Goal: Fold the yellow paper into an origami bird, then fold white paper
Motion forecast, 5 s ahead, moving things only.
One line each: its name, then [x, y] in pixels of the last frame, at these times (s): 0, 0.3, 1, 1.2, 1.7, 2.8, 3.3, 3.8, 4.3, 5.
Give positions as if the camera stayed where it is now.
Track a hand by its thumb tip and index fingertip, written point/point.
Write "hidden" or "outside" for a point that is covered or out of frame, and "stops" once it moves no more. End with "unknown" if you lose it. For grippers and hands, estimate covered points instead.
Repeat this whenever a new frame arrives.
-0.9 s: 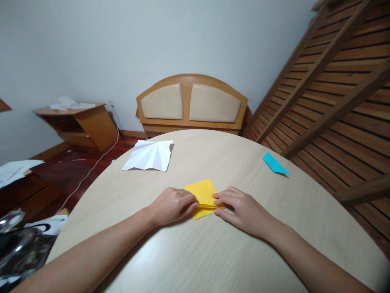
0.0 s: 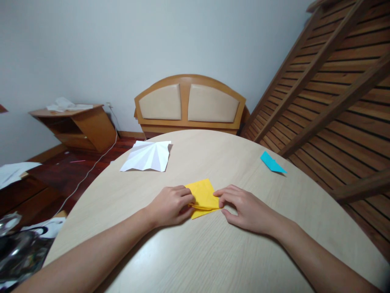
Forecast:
left hand: [193, 207]/[192, 207] [192, 209]/[192, 209] [193, 210]/[199, 201] [195, 214]/[200, 202] [198, 215]/[200, 202] [197, 207]/[204, 194] [198, 209]/[199, 194] [198, 209]/[200, 195] [201, 208]/[203, 192] [193, 216]/[202, 204]
right hand: [226, 210]/[221, 211] [224, 209]/[213, 200] [221, 220]/[213, 215] [218, 219]/[213, 216] [215, 217]/[212, 220] [211, 217]/[212, 222] [210, 216]/[201, 189] [215, 215]/[212, 192] [211, 209]/[204, 197] [216, 207]/[206, 207]

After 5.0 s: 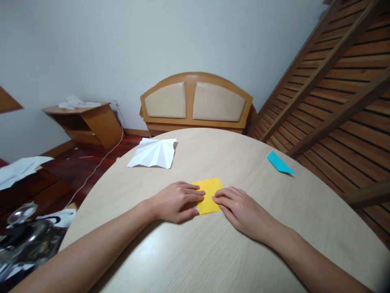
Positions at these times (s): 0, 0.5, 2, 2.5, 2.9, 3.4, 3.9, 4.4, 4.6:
left hand: [198, 213]/[207, 202] [199, 198]/[204, 190] [192, 222]/[204, 228] [194, 215]/[193, 225] [199, 217]/[203, 211] [200, 213]/[203, 208] [203, 204]/[198, 205] [201, 200]/[197, 202] [201, 199]/[197, 201]
right hand: [221, 206]/[211, 205] [222, 206]/[212, 205] [222, 207]/[212, 205] [223, 207]/[212, 205] [222, 207]/[210, 205] [218, 214]/[213, 208] [219, 205]/[216, 208] [224, 198]/[226, 205] [223, 199]/[227, 205]

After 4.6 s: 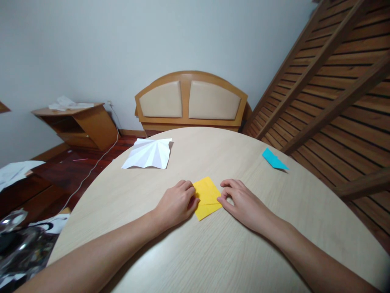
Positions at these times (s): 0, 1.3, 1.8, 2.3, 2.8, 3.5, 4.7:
left hand: [198, 199]/[193, 201] [217, 240]/[213, 206] [214, 234]/[211, 202] [199, 198]/[202, 188] [198, 197]/[195, 194] [197, 194]/[195, 197] [197, 194]/[195, 194]

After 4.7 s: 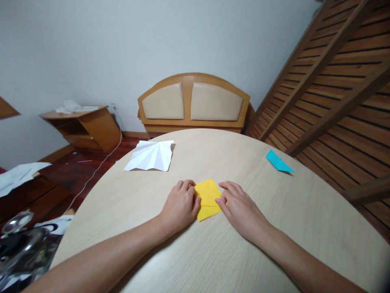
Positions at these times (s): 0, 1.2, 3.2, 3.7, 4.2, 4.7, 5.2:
yellow origami paper: [208, 200] [207, 198] [209, 196] [210, 201] [210, 201] [211, 204] [214, 208]
left hand: [199, 197]/[197, 197] [206, 220]/[213, 213] [208, 222]/[212, 212] [208, 214]/[207, 210] [207, 225]/[209, 208] [205, 226]/[209, 211] [207, 232]/[213, 219]
right hand: [218, 198]/[221, 205] [229, 206]/[222, 209] unknown

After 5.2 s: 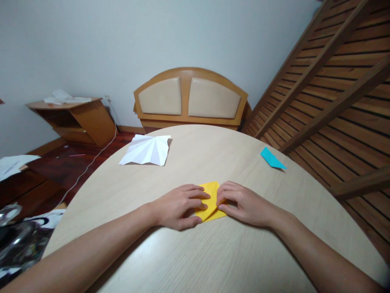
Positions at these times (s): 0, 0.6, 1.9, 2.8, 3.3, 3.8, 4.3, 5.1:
left hand: [202, 224]/[208, 212] [200, 223]/[208, 210] [199, 213]/[210, 203] [199, 214]/[208, 203] [200, 213]/[207, 205] [199, 214]/[206, 205] [198, 213]/[205, 205] [199, 213]/[210, 197]
right hand: [219, 206]/[217, 209] [214, 194]/[215, 191] [212, 212]/[204, 212] [215, 224]/[209, 232] [216, 221]/[210, 223] [217, 226]/[207, 222] [219, 216]/[208, 215] [220, 210]/[208, 202]

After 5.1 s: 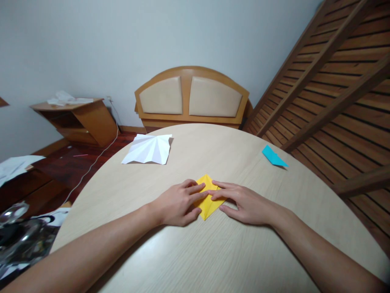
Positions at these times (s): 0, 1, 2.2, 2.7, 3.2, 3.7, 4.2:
left hand: [200, 211]/[211, 195] [200, 211]/[207, 198] [200, 210]/[206, 195] [200, 209]/[207, 194] [200, 209]/[206, 194] [199, 207]/[207, 193] [201, 196]/[207, 193]
right hand: [222, 208]/[209, 199] [225, 200]/[217, 186] [217, 221]/[216, 224] [218, 220]/[210, 216] [217, 233]/[211, 233] [212, 202]/[204, 200] [212, 213]/[202, 212]

